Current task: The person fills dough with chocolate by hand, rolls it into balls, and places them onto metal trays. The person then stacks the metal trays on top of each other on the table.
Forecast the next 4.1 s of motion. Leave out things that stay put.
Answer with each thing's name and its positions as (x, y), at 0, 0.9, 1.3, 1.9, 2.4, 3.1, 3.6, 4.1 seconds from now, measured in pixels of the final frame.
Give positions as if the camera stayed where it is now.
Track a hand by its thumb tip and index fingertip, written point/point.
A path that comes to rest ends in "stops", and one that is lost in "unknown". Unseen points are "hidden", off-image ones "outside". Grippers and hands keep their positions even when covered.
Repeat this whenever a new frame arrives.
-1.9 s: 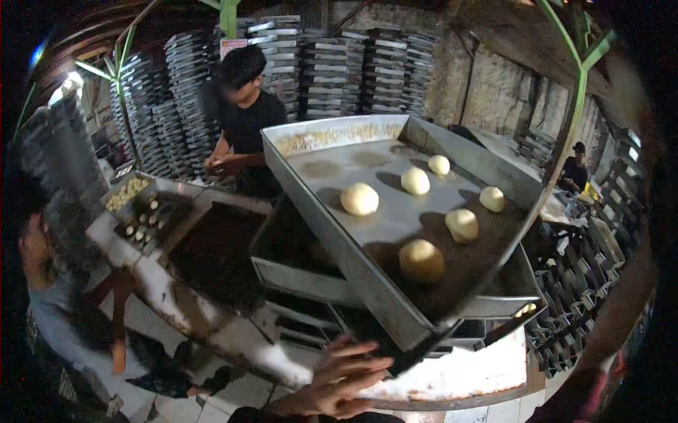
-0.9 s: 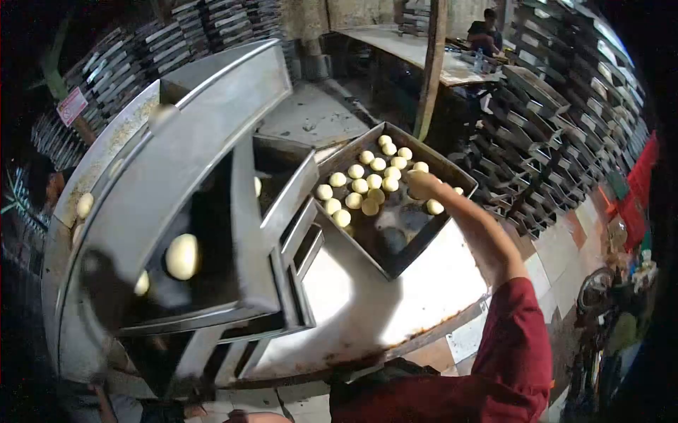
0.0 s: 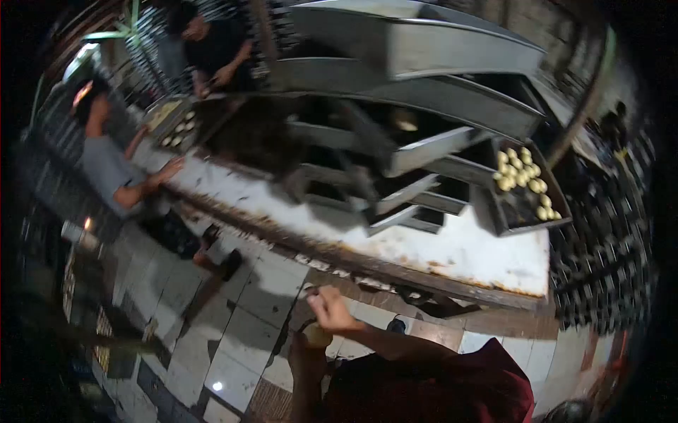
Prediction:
pale dough ball: (316, 335) (253, 204) (221, 185) (235, 187) (236, 257) (359, 304) (485, 273) (466, 238)
metal spoon: hidden (237, 150) (228, 152) (266, 171) (254, 186) hidden hidden hidden
left hand: (297, 332)/(314, 324) (243, 202)/(247, 197) (206, 178)/(215, 175) (219, 184)/(228, 177) (225, 256)/(232, 245) (359, 312)/(360, 289) (508, 273)/(514, 260) (465, 223)/(469, 225)
right hand: (313, 302)/(315, 298) (249, 162)/(245, 149) (238, 157)/(234, 151) (268, 184)/(268, 177) (240, 267)/(239, 257) (363, 309)/(368, 299) (502, 273)/(502, 266) (486, 239)/(487, 227)

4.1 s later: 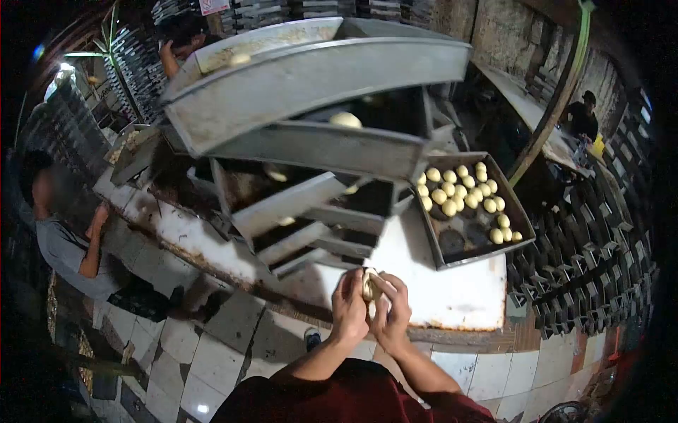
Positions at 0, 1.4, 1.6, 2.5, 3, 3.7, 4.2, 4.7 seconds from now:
pale dough ball: (370, 286) (284, 38) hidden hidden hidden hidden hidden hidden
pale dough ball: hidden hidden (494, 182) (227, 359) (178, 313) (174, 246) (160, 212) (161, 259)
metal spoon: hidden hidden hidden hidden (217, 220) (204, 203) (194, 225) hidden
metal tray of filled dough balls: (312, 76) (302, 89) (314, 70) stops
left hand: (359, 274)/(367, 275) (224, 220)/(223, 203) (290, 274)/(275, 257) (226, 361)/(230, 354) (179, 312)/(183, 306) (171, 248)/(177, 243) (151, 213)/(156, 207) (154, 261)/(160, 245)
right hand: (380, 294)/(380, 281) outside (486, 187)/(487, 187) (206, 393)/(204, 382) (200, 232)/(205, 223) (201, 206)/(203, 199) (202, 235)/(194, 220) (160, 232)/(163, 246)

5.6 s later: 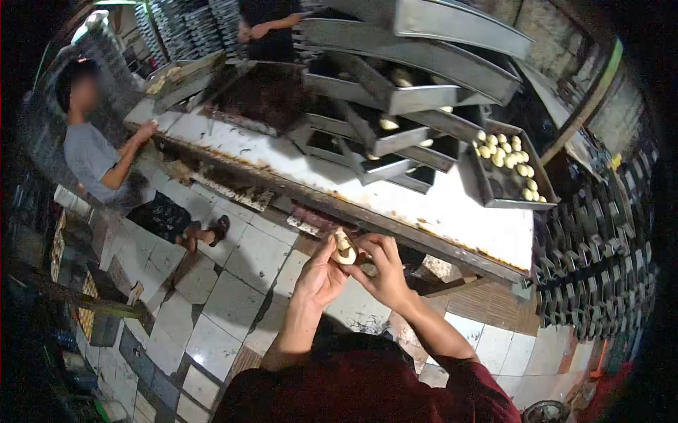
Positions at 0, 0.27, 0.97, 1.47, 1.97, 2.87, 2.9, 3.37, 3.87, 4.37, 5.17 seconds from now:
pale dough ball: (344, 250) (408, 276) (353, 259) (347, 229) (413, 216) (399, 200) (399, 202) (408, 200) (471, 219) outside outside
metal tray of filled dough balls: (429, 19) (429, 19) (429, 19) (429, 19) (429, 19) (429, 19) (429, 19) (429, 19) (429, 19) (422, 45) (414, 37)
left hand: (328, 238)/(339, 230) (413, 263)/(417, 254) (345, 251)/(352, 246) (346, 220)/(347, 209) (426, 201)/(425, 193) (401, 181)/(409, 181) (398, 185)/(406, 185) (406, 174)/(418, 175) (432, 148)/(437, 152) (405, 141)/(403, 135) (383, 139)/(382, 136)
right hand: (351, 265)/(361, 245) (423, 298)/(438, 294) (357, 286)/(361, 271) (356, 247)/(358, 232) (435, 217)/(440, 209) (413, 193)/(425, 180) (410, 189)/(421, 177) (420, 193)/(427, 185) (483, 202)/(476, 200) outside outside

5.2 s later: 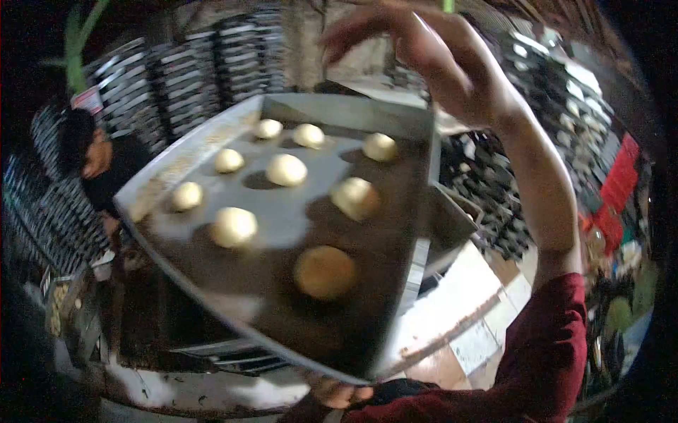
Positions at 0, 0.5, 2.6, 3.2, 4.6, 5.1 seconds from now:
pale dough ball: hidden (455, 224) hidden (498, 302) outside outside
metal tray of filled dough balls: (291, 211) (435, 175) stops
empty metal tray with round marks: hidden hidden hidden (499, 216) (299, 200) (291, 212)
left hand: (360, 381)/(358, 379) (421, 407)/(405, 400) unknown
right hand: (396, 36)/(343, 25) (451, 226)/(449, 222) unknown

